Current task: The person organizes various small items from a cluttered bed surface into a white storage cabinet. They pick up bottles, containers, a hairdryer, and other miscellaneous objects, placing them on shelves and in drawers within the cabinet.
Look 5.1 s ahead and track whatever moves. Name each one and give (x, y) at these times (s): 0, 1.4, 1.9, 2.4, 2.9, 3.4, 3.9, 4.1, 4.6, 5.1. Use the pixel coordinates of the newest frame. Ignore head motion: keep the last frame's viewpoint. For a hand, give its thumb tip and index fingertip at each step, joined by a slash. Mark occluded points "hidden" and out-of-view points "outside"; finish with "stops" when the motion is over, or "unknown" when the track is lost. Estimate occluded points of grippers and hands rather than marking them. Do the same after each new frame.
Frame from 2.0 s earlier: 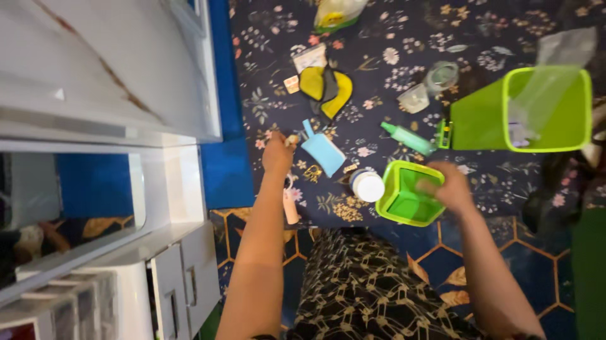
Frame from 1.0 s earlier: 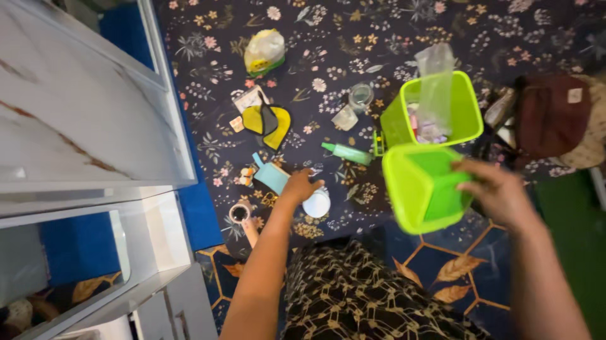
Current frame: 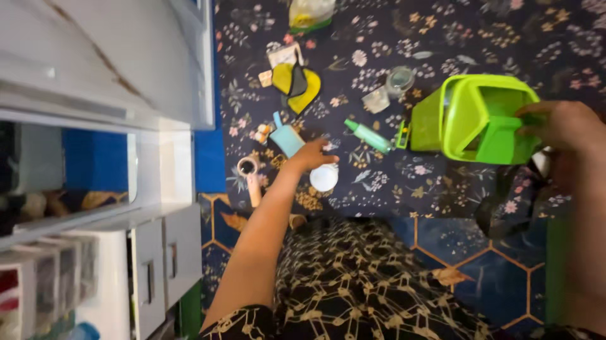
green swing bin lid: (490, 120) (451, 212) (449, 139) (465, 136) (475, 104) hidden hidden hidden hidden hidden
white jar with blue label: (324, 178) (324, 157) (281, 162) (274, 196) (305, 195) (300, 244) (188, 327) outside outside outside
left hand: (335, 162)/(327, 143) (329, 157)/(314, 150) (280, 163)/(290, 150) (271, 203)/(263, 180) (305, 199)/(291, 183) (296, 251)/(295, 219) (166, 314)/(203, 277) outside/(187, 318) outside outside
right hand: (521, 137)/(526, 120) (397, 193)/(425, 178) (509, 156)/(517, 125) (406, 101)/(397, 66) (445, 107)/(441, 71) (450, 127)/(480, 76) outside outside outside outside

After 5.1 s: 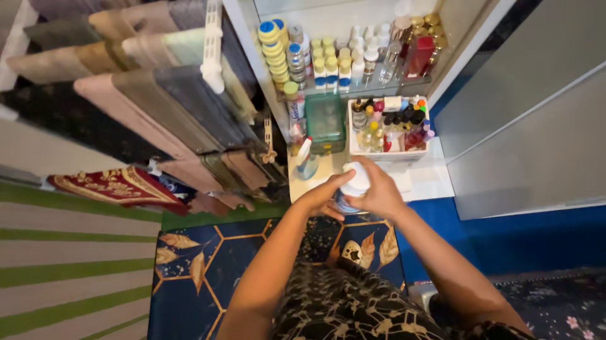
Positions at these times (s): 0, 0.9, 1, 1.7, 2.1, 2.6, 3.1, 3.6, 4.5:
white jar with blue label: (352, 185) (317, 112) (321, 107) (309, 93) stops
small bottle with yellow cap: (374, 126) (374, 126) (374, 126) (358, 113) stops
left hand: (347, 174)/(347, 178) (315, 110)/(309, 123) (319, 106)/(310, 113) (318, 123)/(318, 117) (347, 140)/(349, 128) (346, 135)/(347, 125) (347, 129)/(345, 117) (344, 124)/(349, 115) (348, 135)/(352, 118)
right hand: (347, 198)/(356, 158) (360, 183)/(361, 176) (356, 182)/(357, 176) (354, 126)/(356, 119) (350, 132)/(351, 128) (360, 113)/(366, 114) (371, 130)/(375, 127) (353, 135)/(358, 134) (362, 129)/(367, 128)

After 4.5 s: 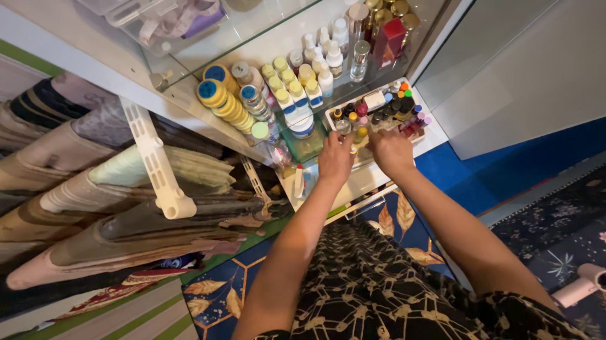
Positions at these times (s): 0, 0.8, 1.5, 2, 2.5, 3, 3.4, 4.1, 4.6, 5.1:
small bottle with yellow cap: (363, 132) (363, 132) (363, 132) (363, 132) (363, 132) (363, 132) (363, 140) (363, 153) (363, 152) (368, 145)
left hand: (354, 155)/(353, 136) (356, 160)/(349, 128) (361, 154)/(351, 132) (358, 151)/(351, 138) (359, 149)/(350, 140) (357, 130)/(358, 127) (358, 139)/(348, 133) (354, 145)/(348, 134) (353, 139)/(351, 136) (331, 150)/(331, 140)
right hand: (368, 145)/(373, 143) (387, 134)/(387, 128) (368, 141)/(363, 128) (368, 138)/(361, 132) (380, 149)/(385, 145) (383, 144)/(386, 137) (363, 128)/(362, 117) (368, 165)/(370, 151) (360, 157)/(363, 151) (362, 149)/(371, 142)

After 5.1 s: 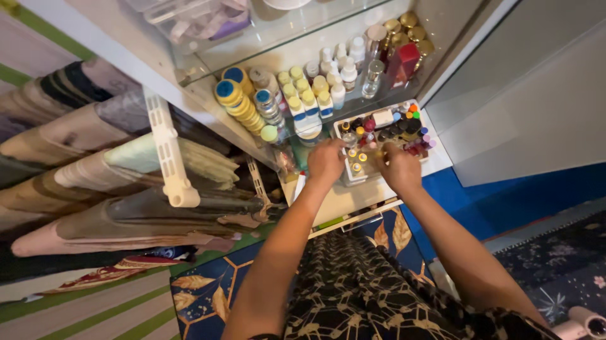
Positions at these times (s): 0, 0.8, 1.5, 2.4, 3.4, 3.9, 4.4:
small bottle with yellow cap: (381, 154) (373, 151) (366, 147) stops
left hand: (343, 155)/(344, 145) (358, 156)/(355, 146) (355, 155)/(357, 143) (358, 177)/(354, 166) (359, 175)/(348, 162) (300, 147)/(277, 131) (280, 142)/(266, 137)
right hand: (375, 157)/(384, 151) (367, 133)/(375, 124) (376, 180)/(379, 163) (377, 167)/(377, 153) (371, 170)/(374, 157) (366, 192)/(368, 181) (370, 189)/(374, 158)

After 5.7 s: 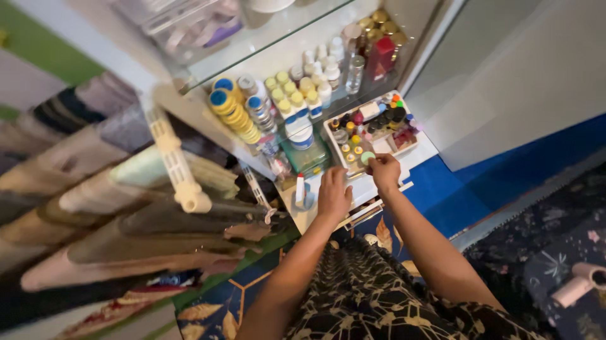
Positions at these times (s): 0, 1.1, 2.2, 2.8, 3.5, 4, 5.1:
bottle with pale green cap: (367, 158) (437, 175) hidden hidden hidden hidden hidden
left hand: (351, 188)/(345, 170) outside outside outside outside outside outside
right hand: (370, 158)/(373, 156) outside outside outside outside outside outside

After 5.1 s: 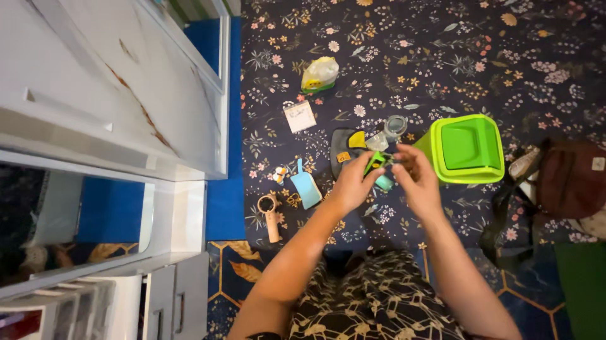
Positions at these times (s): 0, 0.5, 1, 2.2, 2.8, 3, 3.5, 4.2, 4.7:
small green and black carton: (376, 162) (382, 173) (381, 171) (386, 178) (374, 168) (374, 167) (391, 165) (398, 155) (410, 152)
small clear bottle with red cap: hidden hidden hidden hidden (408, 168) (426, 168) (411, 163) (411, 155) (412, 153)
left hand: (383, 170)/(376, 154) (388, 189)/(383, 165) (380, 181)/(383, 159) (375, 188)/(383, 169) (369, 182)/(375, 159) (371, 179)/(376, 155) (399, 178)/(394, 152) (406, 171)/(399, 138) (413, 170)/(408, 134)
right hand: (396, 169)/(401, 149) (381, 183)/(386, 170) (413, 182)/(412, 176) (391, 185)/(393, 179) (425, 174)/(426, 167) (448, 170)/(444, 166) (423, 166)/(427, 158) (412, 160)/(416, 148) (412, 167)/(428, 142)

